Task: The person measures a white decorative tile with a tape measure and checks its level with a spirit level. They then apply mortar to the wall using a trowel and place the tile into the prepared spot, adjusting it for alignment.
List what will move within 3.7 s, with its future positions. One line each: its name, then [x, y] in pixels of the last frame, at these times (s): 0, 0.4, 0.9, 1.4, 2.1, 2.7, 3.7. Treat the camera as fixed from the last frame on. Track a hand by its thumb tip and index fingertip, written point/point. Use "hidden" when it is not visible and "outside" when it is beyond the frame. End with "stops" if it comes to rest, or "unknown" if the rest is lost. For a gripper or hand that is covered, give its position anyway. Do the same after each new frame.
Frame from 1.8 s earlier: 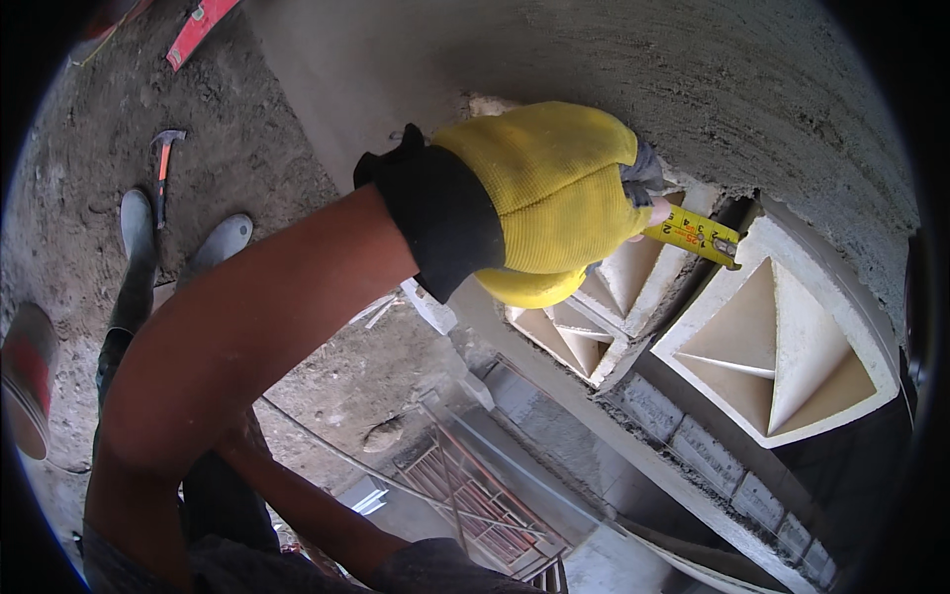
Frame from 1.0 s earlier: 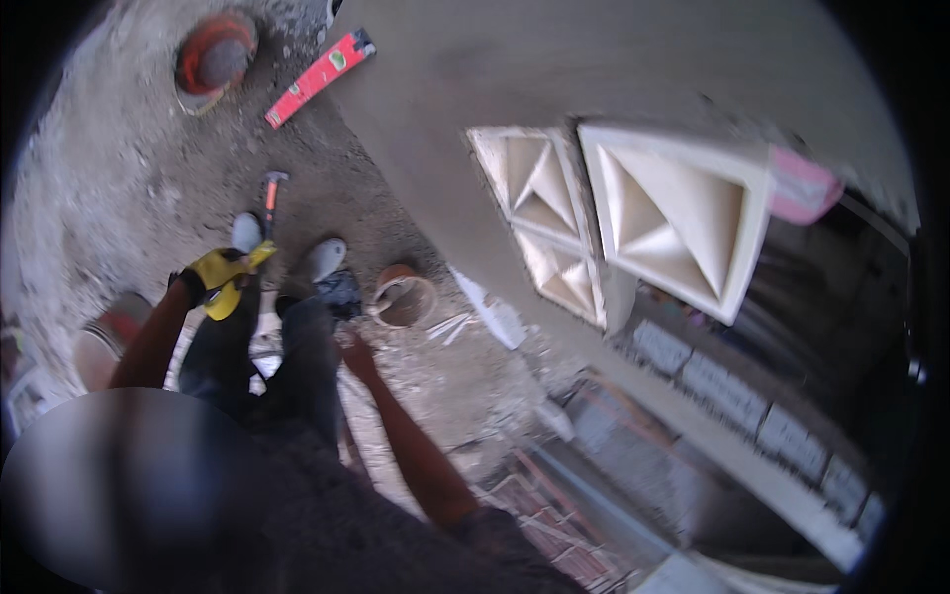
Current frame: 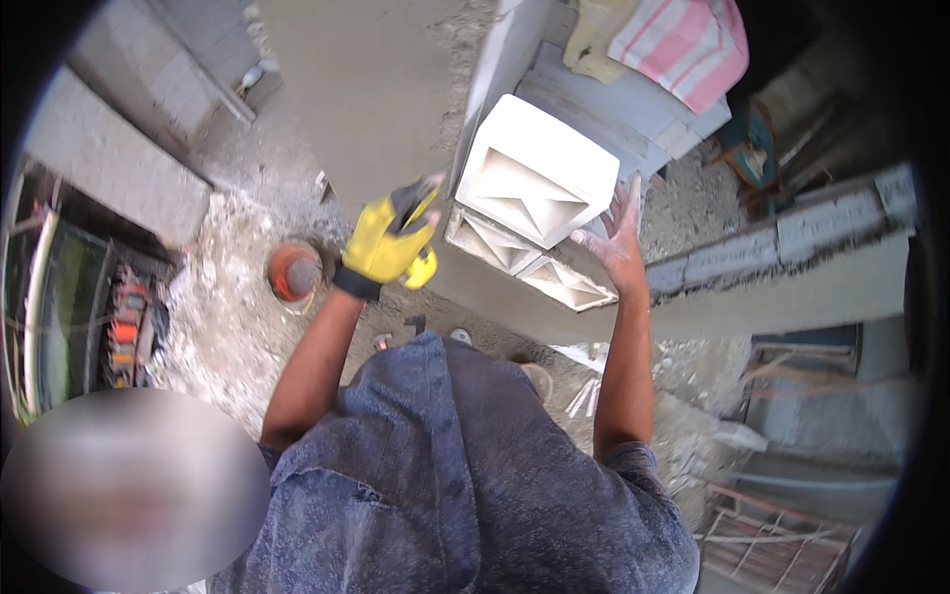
yellow tape measure: [420, 267] [417, 222] [413, 216] [422, 205] [457, 157] [459, 161] [521, 258]
white decorative tile block: [534, 171] [534, 172] [530, 171] [530, 171] [531, 172] [529, 171] [557, 175]
left hand: [431, 218]/[432, 183] [450, 177]/[458, 136] [434, 170]/[459, 138] [454, 157]/[481, 131] [443, 168]/[469, 137] [444, 169]/[466, 142] [499, 218]/[485, 222]
right hand: [568, 239]/[632, 182] [546, 253]/[575, 199] [535, 257]/[558, 211] [539, 257]/[562, 216] [540, 254]/[557, 220] [549, 247]/[560, 220] [574, 231]/[587, 201]

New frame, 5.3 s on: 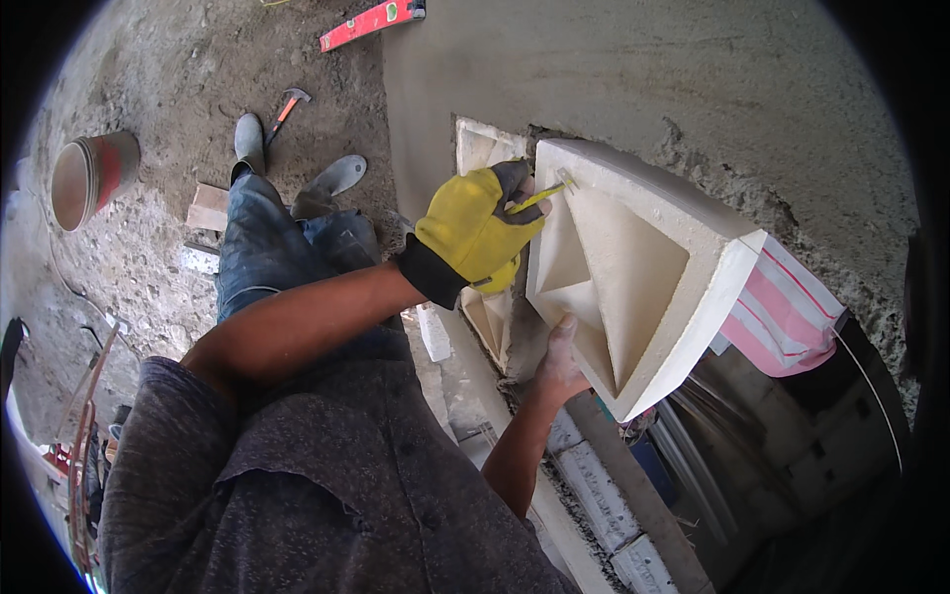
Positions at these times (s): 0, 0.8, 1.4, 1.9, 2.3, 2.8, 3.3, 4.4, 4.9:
yellow tape measure: [497, 278] [496, 281] [487, 275] [493, 273] [492, 273] [491, 262] [488, 264] [469, 244] [322, 259]
white decorative tile block: [635, 270] [632, 277] [629, 274] [633, 272] [633, 269] [636, 263] [634, 271] [616, 258] [603, 234]
left hand: [541, 215]/[521, 188] [538, 218]/[520, 193] [529, 221]/[519, 191] [536, 210]/[519, 192] [532, 214]/[520, 181] [539, 212]/[525, 180] [532, 214]/[531, 184] [536, 195]/[515, 169] [409, 215]/[398, 196]
right hand: [565, 316]/[612, 309] [557, 321]/[601, 315] [550, 323]/[596, 312] [557, 318]/[595, 311] [541, 320]/[585, 305] [523, 286]/[555, 283] [525, 286]/[560, 280] [511, 278]/[539, 273] [514, 268]/[534, 265]

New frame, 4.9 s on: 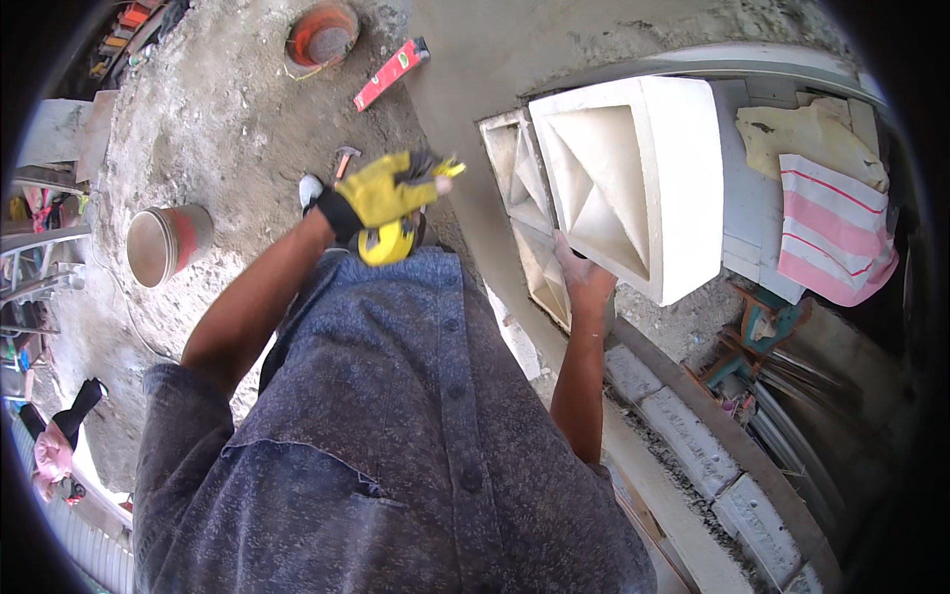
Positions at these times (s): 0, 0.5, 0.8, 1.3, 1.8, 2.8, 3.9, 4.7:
yellow tape measure: [389, 241] [420, 207] [499, 201] [514, 206] stops
white decorative tile block: [626, 184] [620, 169] [620, 171] [619, 167] [616, 163] [610, 154] [619, 165] [616, 166]
left hand: [451, 191]/[442, 185] [468, 156]/[457, 157] [546, 142]/[521, 151] [552, 146]/[524, 155] [545, 148]/[527, 150] [539, 144]/[519, 152] [551, 149]/[524, 155] [543, 148]/[525, 156]
right hand: [558, 233]/[578, 231] [565, 248]/[585, 238] [549, 233]/[573, 223] [551, 233]/[580, 212] [545, 240]/[578, 219] [562, 248]/[624, 219] [569, 253]/[600, 228] [550, 251]/[577, 229]

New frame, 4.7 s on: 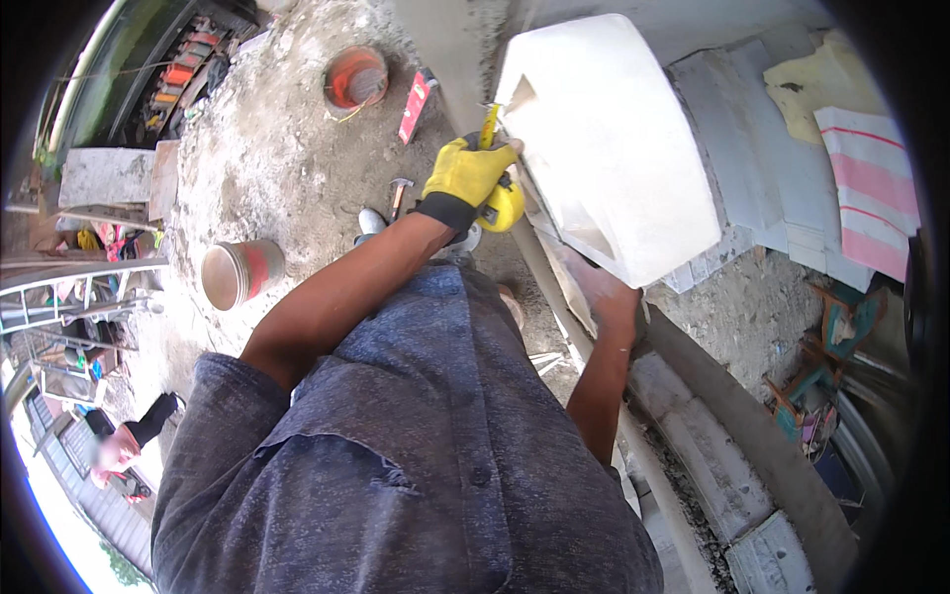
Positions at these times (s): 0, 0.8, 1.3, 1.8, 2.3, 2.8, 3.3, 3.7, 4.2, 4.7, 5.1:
yellow tape measure: [502, 206] [398, 256] [424, 280] [428, 210] [469, 187] [478, 193] [493, 197] [479, 206] [529, 285] stops
white decorative tile block: [606, 148] [588, 134] [596, 152] [596, 152] [607, 159] [659, 175] [676, 179] [677, 185] [690, 182] [708, 187] [725, 188]
left hand: [520, 145]/[508, 158] [426, 194]/[432, 213] [482, 255]/[490, 254] [465, 170]/[470, 189] [491, 150]/[506, 164] [498, 154]/[510, 160] [513, 157]/[520, 166] [500, 173]/[520, 172] [559, 259]/[572, 259] [557, 255]/[569, 253] [554, 256]/[565, 252]
right hand: [562, 253]/[590, 226] [545, 253]/[634, 227] [510, 248]/[510, 235] [752, 337]/[777, 289] [737, 218]/[778, 167] [764, 300]/[818, 224] [767, 292]/[828, 214] [759, 283]/[824, 207] [754, 255]/[823, 191] [753, 252]/[826, 188] [767, 268]/[841, 204]

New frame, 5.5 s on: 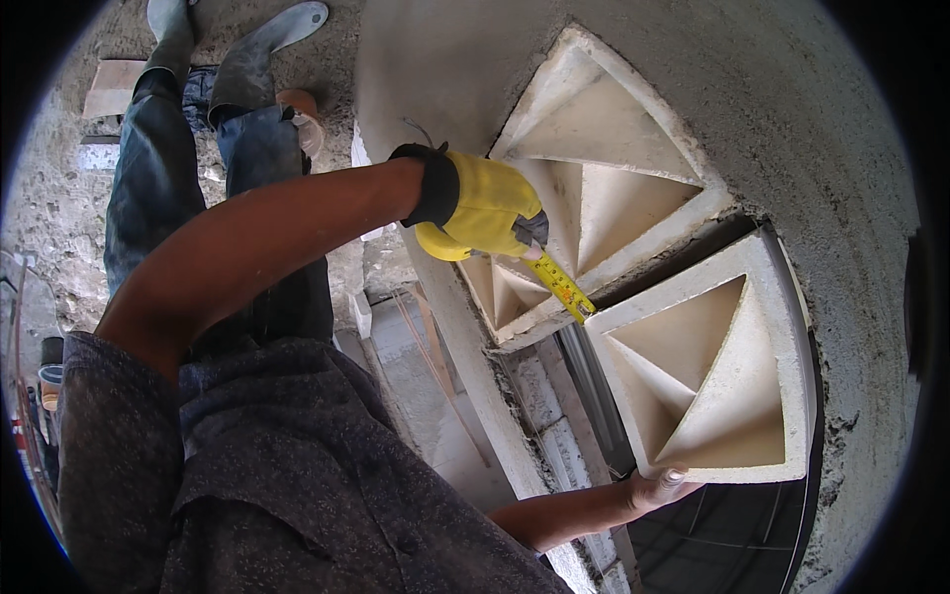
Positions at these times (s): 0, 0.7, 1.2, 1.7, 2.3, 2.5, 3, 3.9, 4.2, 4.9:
yellow tape measure: [442, 242] [365, 252] [568, 291] [580, 293] [540, 368] [543, 366] [554, 358] [547, 361] [567, 341] [567, 336]
white decorative tile block: [704, 362] [698, 347] [690, 285] [684, 288] [619, 336] [621, 343] [632, 335] [631, 333] [654, 319] [658, 321]
left hand: [529, 258]/[508, 231] [471, 267]/[449, 256] [668, 260]/[658, 204] [672, 256]/[659, 207] [591, 326]/[592, 297] [590, 326]/[589, 298] [606, 312]/[590, 300] [599, 314]/[595, 289] [624, 291]/[615, 268] [626, 286]/[622, 259]
right hand: [677, 470]/[726, 442] [658, 493]/[728, 451] [550, 323]/[613, 301] [581, 297]/[623, 287] [519, 335]/[546, 324] [524, 348]/[560, 333] [534, 337]/[564, 321] [535, 337]/[558, 316] [546, 324]/[571, 309] [552, 328]/[567, 310]

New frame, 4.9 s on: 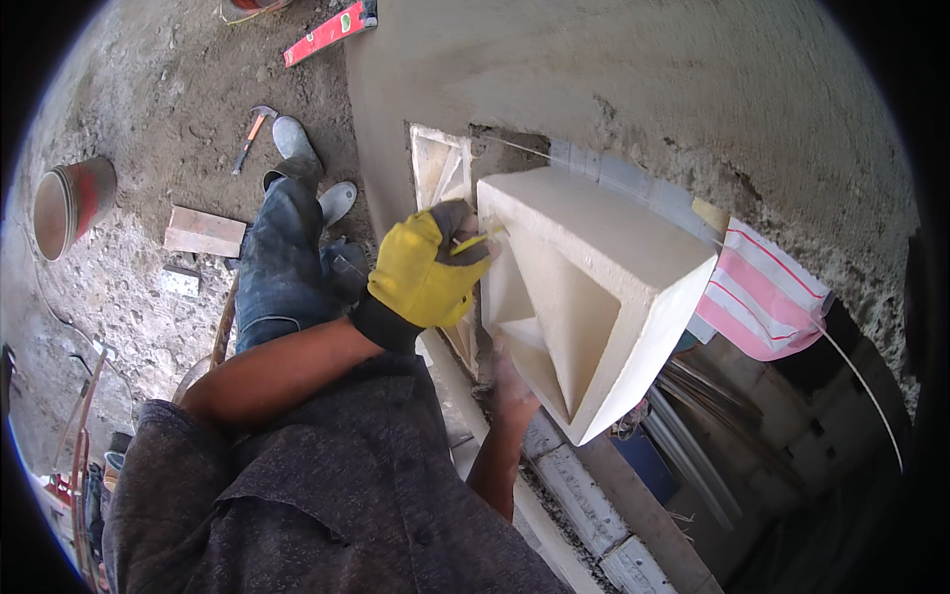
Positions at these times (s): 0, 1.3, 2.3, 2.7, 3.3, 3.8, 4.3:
yellow tape measure: [457, 307] [454, 311] [472, 276] [452, 261] [447, 258] [440, 255] [366, 290]
white decorative tile block: [591, 297] [597, 294] [611, 263] [606, 254] [603, 253] [599, 253] [611, 239]
left hand: [485, 253]/[472, 235] [470, 277]/[493, 242] [479, 237]/[504, 207] [491, 206]/[476, 192] [501, 200]/[471, 191] [499, 199]/[469, 190] [431, 248]/[409, 227]
right hand: [494, 338]/[518, 328] [494, 336]/[524, 326] [507, 311]/[545, 292] [490, 303]/[523, 291] [493, 288]/[519, 277] [487, 291]/[522, 277] [499, 286]/[540, 267]

